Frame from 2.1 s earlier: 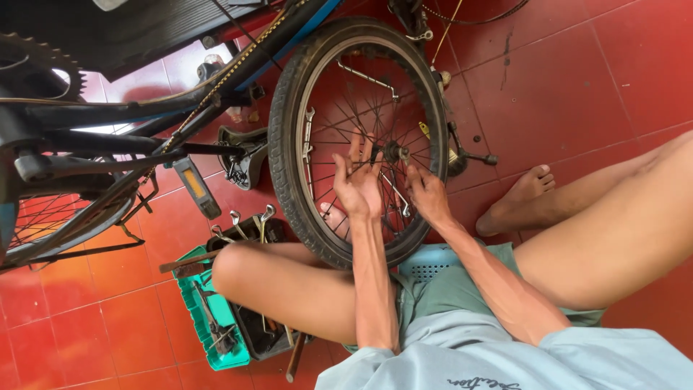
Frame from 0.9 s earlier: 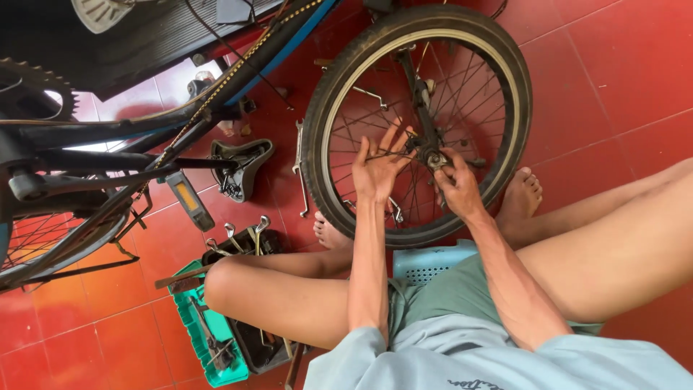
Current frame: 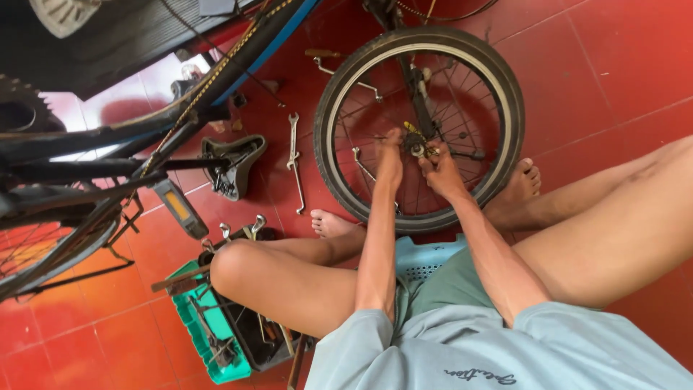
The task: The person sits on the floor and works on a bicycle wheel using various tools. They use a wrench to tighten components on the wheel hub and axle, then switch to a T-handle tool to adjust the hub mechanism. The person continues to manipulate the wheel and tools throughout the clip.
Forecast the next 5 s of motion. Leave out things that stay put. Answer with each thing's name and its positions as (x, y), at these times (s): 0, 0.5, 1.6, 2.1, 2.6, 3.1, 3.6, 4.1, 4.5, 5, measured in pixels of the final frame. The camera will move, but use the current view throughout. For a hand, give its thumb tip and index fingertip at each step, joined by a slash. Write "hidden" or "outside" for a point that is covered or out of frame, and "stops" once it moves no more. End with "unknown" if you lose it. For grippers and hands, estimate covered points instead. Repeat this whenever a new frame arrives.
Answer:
silver open-end wrench: (426, 158) (420, 153) (439, 143) (439, 149) (436, 151) (429, 161) (428, 159) (433, 137) stops
left hand: (401, 127)/(385, 130) (399, 137)/(382, 131) (411, 164)/(408, 147) (410, 161)/(407, 142) (411, 164)/(407, 143) (408, 162)/(407, 142) (408, 156)/(407, 143) (414, 152)/(405, 145) (412, 149)/(402, 141) (408, 148)/(402, 138)
right hand: (422, 159)/(427, 144) (418, 153)/(419, 147) (428, 146)/(453, 138) (432, 152)/(451, 148) (429, 153)/(447, 153) (422, 159)/(429, 165) (420, 156)/(428, 171) (456, 123)/(461, 118) (458, 118)/(459, 112) (458, 124)/(458, 120)

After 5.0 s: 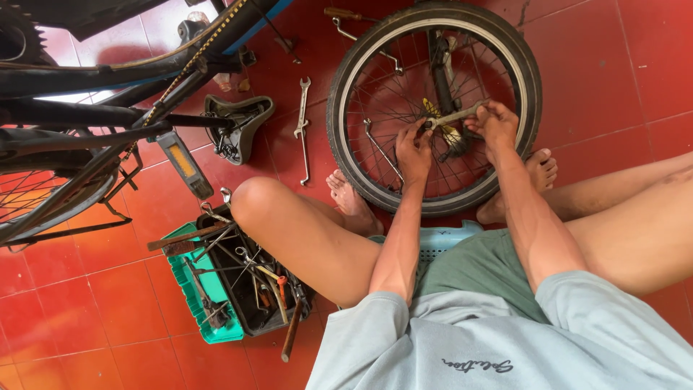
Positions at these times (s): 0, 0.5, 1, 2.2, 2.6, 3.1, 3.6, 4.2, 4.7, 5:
silver open-end wrench: (455, 116) (439, 102) (394, 118) (447, 139) (452, 108) (436, 122) (420, 137) (443, 144) (448, 119) (459, 146)
left hand: (426, 128)/(421, 117) (416, 142)/(420, 123) (411, 147)/(416, 135) (418, 131)/(423, 122) (413, 130)/(423, 126) (398, 130)/(421, 129) (400, 134)/(422, 136) (417, 129)/(418, 126) (418, 128)/(424, 124) (394, 129)/(394, 125)
right hand: (481, 107)/(480, 103) (452, 73)/(447, 71) (381, 123)/(376, 117) (459, 145)/(471, 139) (481, 88)/(481, 84) (388, 100)/(389, 83) (392, 163)/(398, 162) (442, 155)/(447, 141) (466, 125)/(461, 110) (460, 157)/(460, 142)

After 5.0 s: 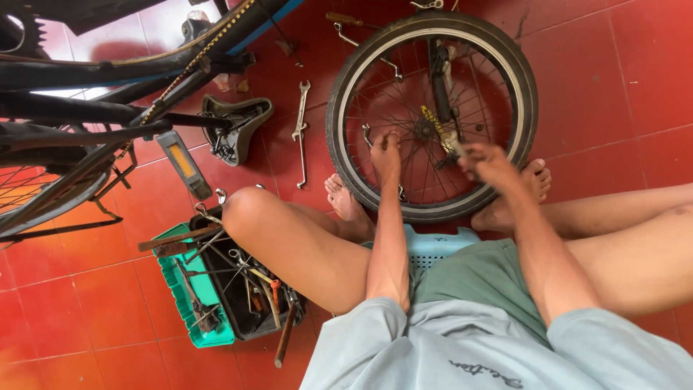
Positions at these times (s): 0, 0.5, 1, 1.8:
silver open-end wrench: (459, 152) (430, 153) (451, 123) (432, 164)
right hand: (460, 163)/(460, 149) (426, 157)/(427, 152) (465, 127)/(467, 119) (437, 178)/(436, 174)

